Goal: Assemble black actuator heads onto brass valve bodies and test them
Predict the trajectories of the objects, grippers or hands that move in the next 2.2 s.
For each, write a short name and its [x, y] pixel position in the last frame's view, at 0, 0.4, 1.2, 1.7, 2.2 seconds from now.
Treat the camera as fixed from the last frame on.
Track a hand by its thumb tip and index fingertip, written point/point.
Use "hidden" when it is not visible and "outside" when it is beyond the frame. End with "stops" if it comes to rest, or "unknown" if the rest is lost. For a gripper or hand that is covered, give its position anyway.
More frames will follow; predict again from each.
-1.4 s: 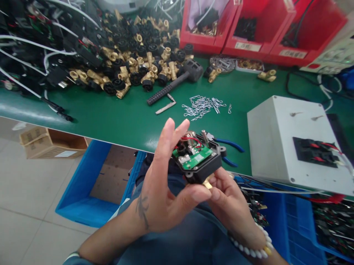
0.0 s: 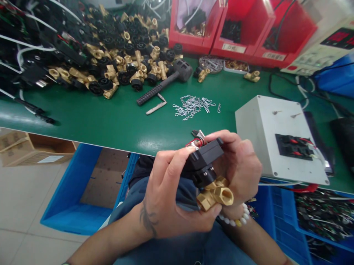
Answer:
black actuator head with brass valve body: [208, 169] [192, 154] [176, 144] [177, 144] [184, 144]
silver wire retaining clip: hidden hidden hidden [188, 115] [192, 137]
left hand: [213, 196]/[205, 144] [201, 179]/[188, 137] [180, 160]/[167, 129] [183, 160]/[167, 128] [188, 161]/[174, 126]
right hand: [232, 136]/[209, 141] [215, 126]/[196, 130] [194, 123]/[190, 124] [191, 118]/[187, 118] [196, 134]/[189, 131]

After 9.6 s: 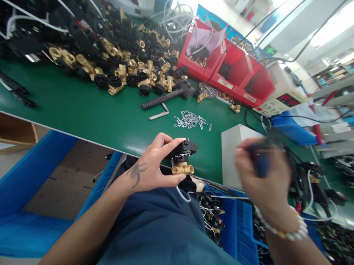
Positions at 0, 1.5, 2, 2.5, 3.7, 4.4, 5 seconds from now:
blue-handled cutting pliers: [264, 153] [211, 161] [206, 164] [200, 167] [216, 153] [188, 189] [266, 158]
left hand: [181, 172]/[187, 140] [181, 173]/[187, 140] [181, 172]/[188, 140] [182, 173]/[189, 141] [186, 174]/[190, 142] [185, 174]/[192, 143] [186, 173]/[183, 150]

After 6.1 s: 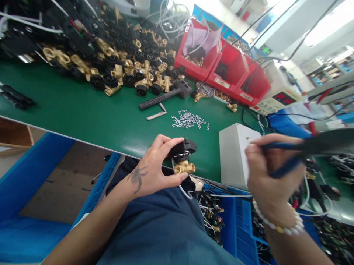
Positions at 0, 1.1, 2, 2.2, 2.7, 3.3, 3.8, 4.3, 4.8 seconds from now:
blue-handled cutting pliers: [303, 150] [198, 167] [280, 154] [225, 157] [283, 161] [272, 156] [202, 164] [224, 160] [216, 158]
left hand: [184, 172]/[186, 141] [184, 173]/[188, 142] [183, 172]/[179, 157] [183, 172]/[178, 157] [184, 172]/[178, 159] [184, 172]/[178, 158] [185, 173]/[179, 160] [184, 174]/[178, 160] [184, 174]/[177, 162]
right hand: [241, 145]/[242, 141] [209, 166]/[204, 167] [232, 148]/[230, 144] [222, 155]/[217, 152] [237, 151]/[235, 148] [238, 150]/[236, 146] [217, 162]/[211, 162] [223, 157]/[217, 154] [223, 160]/[218, 157]

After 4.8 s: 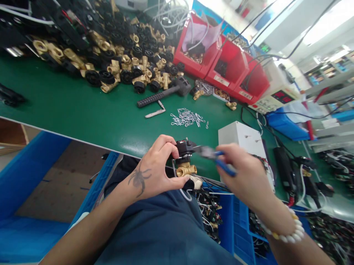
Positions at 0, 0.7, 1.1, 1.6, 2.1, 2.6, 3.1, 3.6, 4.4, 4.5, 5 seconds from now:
blue-handled cutting pliers: [216, 157] [203, 161] [201, 167] [264, 158] [210, 162] [252, 162] [200, 161] [247, 161] [203, 163] [209, 164] [228, 162]
right hand: [222, 158]/[217, 156] [220, 162]/[213, 163] [216, 163]/[208, 163] [232, 155]/[228, 150] [221, 160]/[214, 159] [227, 156]/[223, 153] [217, 164]/[207, 163] [229, 155]/[226, 150] [221, 165]/[211, 162] [221, 164]/[212, 161] [224, 159]/[217, 156]

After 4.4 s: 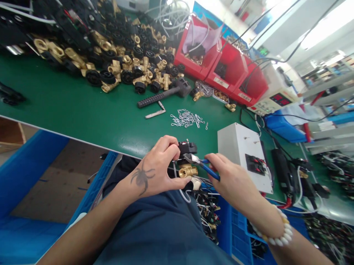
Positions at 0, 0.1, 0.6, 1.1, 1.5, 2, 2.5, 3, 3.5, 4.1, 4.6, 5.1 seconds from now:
black actuator head with brass valve body: [186, 158] [186, 159] [186, 158] [185, 158] [180, 153] [201, 164] [205, 168] [191, 166] [201, 180] [203, 184] [202, 183] [193, 163]
blue-handled cutting pliers: [202, 164] [208, 166] [227, 163] [209, 162] [204, 157] stops
silver wire retaining clip: [186, 157] [186, 157] [186, 157] [186, 157] [179, 154] [201, 169] [205, 175] hidden hidden hidden hidden [193, 168]
left hand: [185, 174]/[175, 164] [184, 173]/[174, 164] [184, 174]/[173, 164] [184, 173]/[174, 163] [181, 168]/[174, 154] [201, 182]/[201, 170] [197, 174]/[206, 180] [198, 178]/[185, 152] [210, 200]/[197, 162] [210, 205]/[204, 166] [211, 206]/[201, 166] [191, 152]/[190, 151]
right hand: [220, 167]/[211, 163] [221, 165]/[212, 162] [223, 161]/[217, 158] [208, 163]/[206, 159] [195, 157]/[202, 141] [212, 169]/[202, 140] [215, 170]/[205, 144] [256, 138]/[252, 131] [242, 132]/[243, 133] [248, 129]/[245, 133] [250, 127]/[245, 134] [251, 128]/[245, 135]

